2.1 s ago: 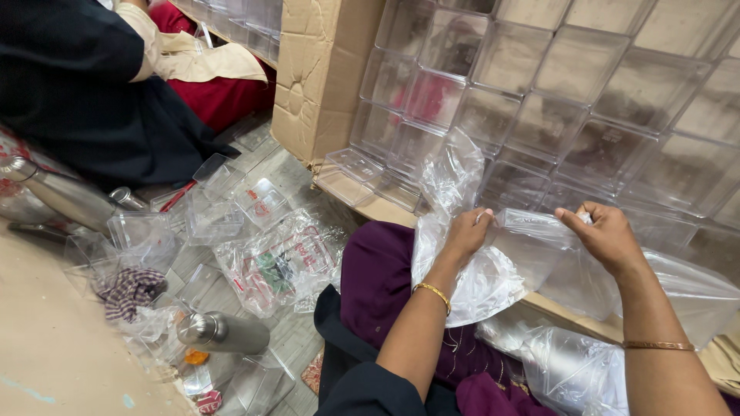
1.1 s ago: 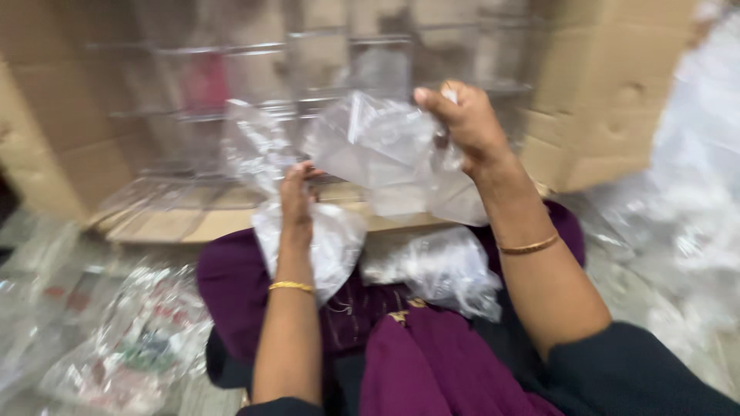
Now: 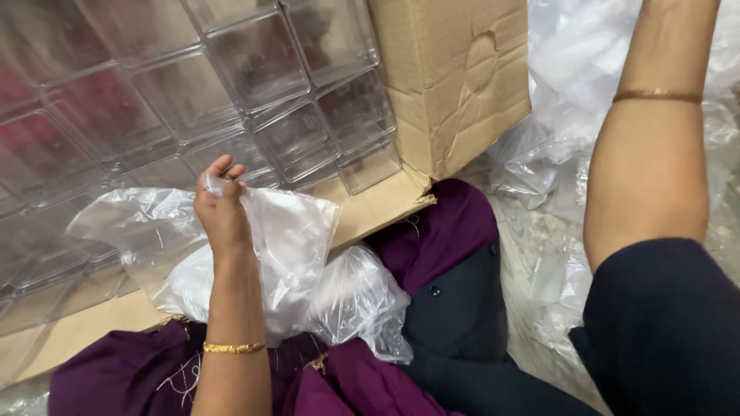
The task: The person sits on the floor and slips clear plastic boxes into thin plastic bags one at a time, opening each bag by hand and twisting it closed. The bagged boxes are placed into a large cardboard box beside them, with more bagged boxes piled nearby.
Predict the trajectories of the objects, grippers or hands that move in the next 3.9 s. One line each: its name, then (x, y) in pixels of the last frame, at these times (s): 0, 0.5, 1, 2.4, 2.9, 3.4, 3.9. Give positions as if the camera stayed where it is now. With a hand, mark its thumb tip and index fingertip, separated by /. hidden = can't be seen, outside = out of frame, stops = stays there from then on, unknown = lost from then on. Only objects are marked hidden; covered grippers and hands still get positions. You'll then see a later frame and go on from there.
clear plastic box in a thin bag: hidden (534, 28) (508, 42) hidden hidden hidden hidden
bunch of thin plastic bags: (260, 254) (269, 258) (238, 300) (266, 292) (266, 302) (281, 276) (266, 292)
clear plastic box: hidden hidden hidden (249, 228) (249, 228) (285, 174) (245, 207)
left hand: (238, 183)/(229, 158) (254, 182)/(257, 172) (225, 220)/(237, 214) (283, 226)/(280, 214) (261, 228)/(268, 219) (251, 190)/(292, 173) (215, 201)/(276, 179)

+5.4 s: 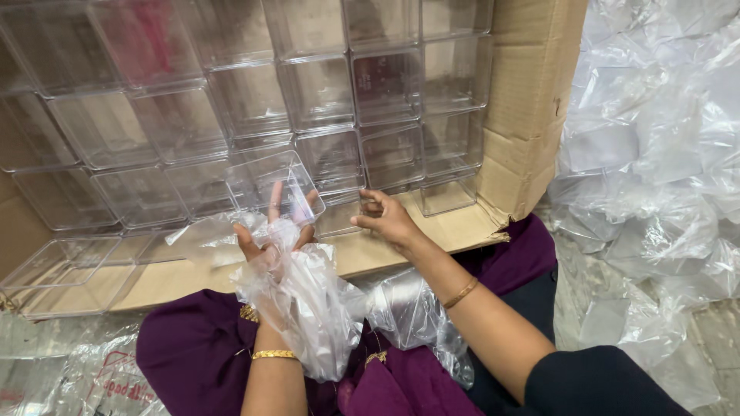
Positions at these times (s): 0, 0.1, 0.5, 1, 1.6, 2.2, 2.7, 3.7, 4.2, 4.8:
bunch of thin plastic bags: (303, 300) (302, 303) (299, 306) (296, 306) (321, 294) (336, 295) (340, 305) (337, 298) (334, 290) (343, 286)
clear plastic box: (275, 191) (269, 191) (254, 196) (251, 198) (361, 183) (379, 183) (384, 199) (391, 206) (392, 205) (394, 217)
clear plastic lid: (341, 216) (341, 214) (343, 222) (349, 236) (414, 189) (408, 186) (409, 201) (399, 191) (399, 191) (393, 203)
left hand: (233, 230)/(276, 186) (227, 229)/(276, 182) (218, 234)/(269, 185) (215, 233)/(266, 183) (323, 197)/(366, 178) (351, 191)/(362, 167) (367, 208)/(385, 228) (386, 221)/(344, 169) (383, 200)/(336, 162) (331, 190)/(339, 180)
right hand: (353, 220)/(359, 192) (365, 219)/(365, 196) (362, 232)/(359, 228) (352, 280)/(346, 240) (427, 183)/(425, 158) (407, 235)/(428, 133) (408, 252)/(417, 156) (438, 193)/(414, 161) (444, 183)/(430, 157) (424, 200)/(431, 167)

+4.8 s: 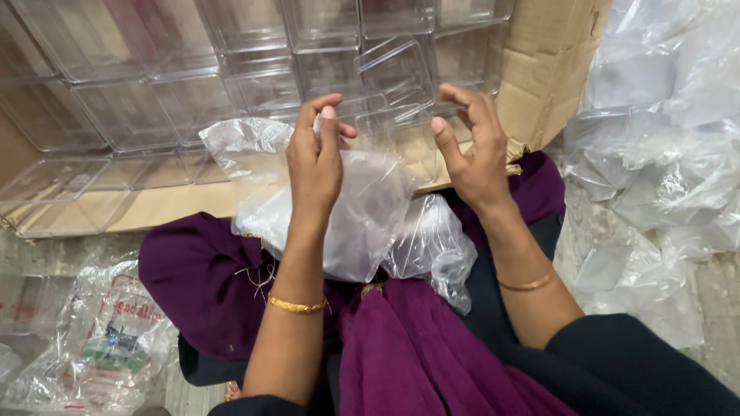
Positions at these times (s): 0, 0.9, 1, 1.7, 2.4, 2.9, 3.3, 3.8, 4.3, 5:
bunch of thin plastic bags: (341, 214) (340, 229) (342, 227) (327, 225) (311, 203) (275, 145) (289, 202) (347, 214) (344, 218) (335, 236)
clear plastic box: (395, 148) (395, 148) (395, 148) (395, 148) (391, 145) (441, 151) (431, 245) (607, 166) (598, 169) (598, 169)
clear plastic lid: (395, 133) (395, 133) (395, 133) (395, 133) (391, 131) (441, 134) (430, 239) (607, 162) hidden hidden
thin clear plastic bag: hidden (392, 218) (391, 217) (384, 240) (403, 208) (436, 193) (432, 233) (607, 168) (598, 171) (598, 171)
left hand: (330, 109)/(339, 100) (376, 168)/(379, 156) (378, 162)/(382, 148) (336, 174)/(347, 195) (352, 129)/(345, 120) (384, 101)/(382, 72) (411, 131)/(412, 126) (393, 140)/(400, 132) (396, 142)/(405, 134) (358, 146)/(366, 175)
right hand: (430, 123)/(440, 88) (430, 177)/(425, 165) (436, 172)/(429, 162) (436, 188)/(441, 216) (431, 117)/(437, 112) (449, 120)/(405, 115) (484, 212)/(459, 174) (622, 180)/(612, 183) (528, 140)/(544, 107) (413, 136)/(408, 132)

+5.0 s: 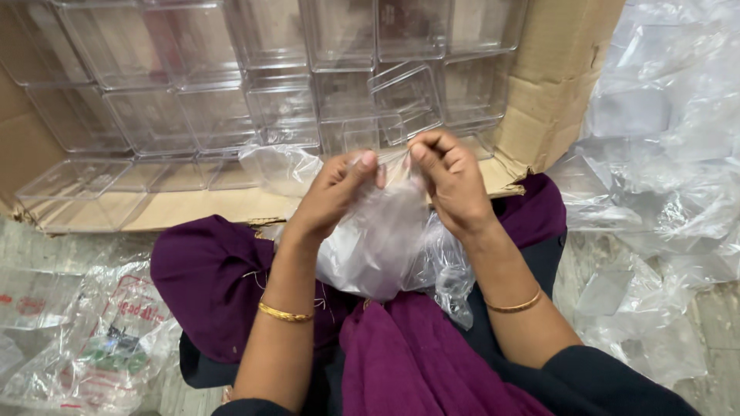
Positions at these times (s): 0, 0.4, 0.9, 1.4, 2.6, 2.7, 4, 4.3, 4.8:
bunch of thin plastic bags: (341, 245) (333, 256) (342, 221) (359, 197) (369, 211) (367, 212) (387, 216) (375, 218) (90, 323)
clear plastic box: (407, 102) (407, 102) (407, 102) (405, 96) (434, 103) (435, 108) (625, 151) (594, 172) (591, 178)
thin clear plastic bag: (391, 220) (384, 231) (372, 187) (393, 156) (411, 174) (415, 186) (628, 149) (596, 174) (591, 181)
left hand: (369, 160)/(375, 189) (347, 210)/(329, 213) (339, 140)/(329, 121) (370, 104)/(362, 108) (390, 78)/(395, 52) (384, 82)/(393, 64) (413, 112)/(421, 118) (396, 107)/(408, 121) (142, 274)/(145, 256)
right hand: (421, 154)/(416, 149) (478, 180)/(465, 194) (411, 134)/(404, 115) (441, 81)/(429, 60) (502, 81)/(472, 73) (504, 82)/(481, 83) (692, 180)/(668, 162) (601, 180)/(600, 189) (533, 110)/(554, 87)

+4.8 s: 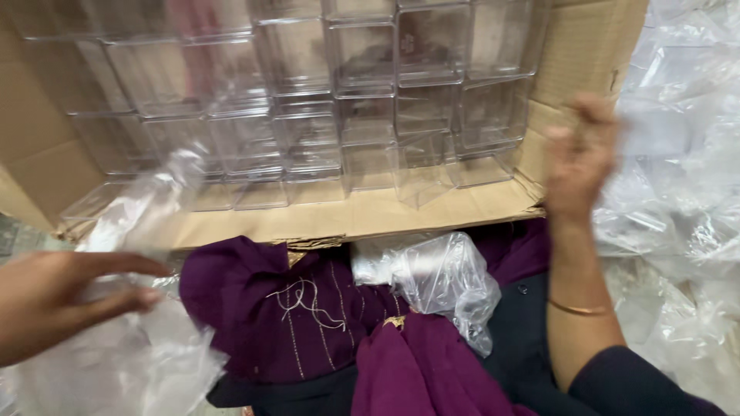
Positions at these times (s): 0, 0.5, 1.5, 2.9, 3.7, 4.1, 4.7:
bunch of thin plastic bags: (121, 341) (261, 270) (261, 277) (111, 385) (236, 294) (269, 281) (275, 274)
clear plastic box: (423, 170) (385, 164) (369, 153) stops
clear plastic box: (98, 208) (98, 208) (98, 208) (98, 208) (360, 166) (385, 181) (377, 175)
left hand: (171, 294)/(173, 276) (335, 186)/(345, 163) (297, 171)/(332, 152) (94, 334)/(61, 317) (341, 196)/(318, 150) (324, 169)/(328, 161) (294, 165)/(325, 171)
right hand: (553, 134)/(574, 112) (388, 181)/(418, 130) (459, 127)/(525, 78) (482, 125)/(524, 89) (407, 193)/(419, 124) (401, 185)/(417, 172) (415, 163)/(413, 157)

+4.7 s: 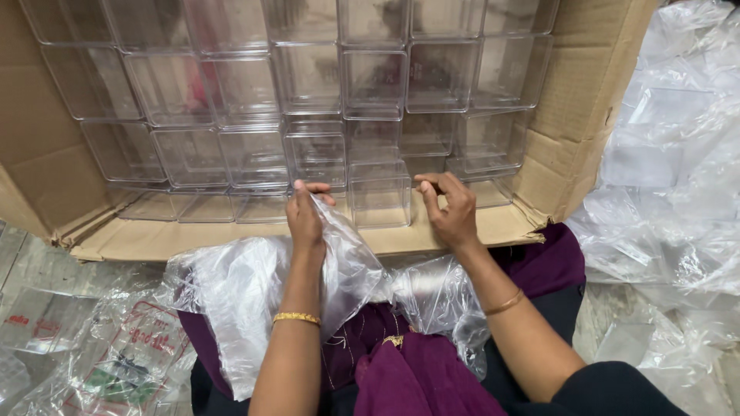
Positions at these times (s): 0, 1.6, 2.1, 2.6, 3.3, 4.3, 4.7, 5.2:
bunch of thin plastic bags: (272, 289) (280, 286) (248, 288) (263, 298) (311, 298) (306, 301) (299, 304) (297, 289)
clear plastic box: (382, 196) (382, 196) (399, 223) (421, 215) (417, 212) (645, 202) stops
thin clear plastic bag: hidden (368, 251) (391, 249) (401, 240) (417, 248) (646, 204) stops
left hand: (298, 180)/(327, 188) (340, 181)/(339, 202) (367, 210)/(357, 213) (354, 186)/(354, 197) (357, 174)/(356, 199) (371, 195)/(395, 208) (365, 206)/(372, 198) (357, 206)/(365, 204)
right hand: (418, 185)/(416, 179) (428, 196)/(418, 217) (484, 187)/(470, 188) (462, 178)/(450, 180) (460, 170)/(415, 177) (619, 225)/(668, 208) (401, 228)/(397, 224) (394, 227)/(394, 224)

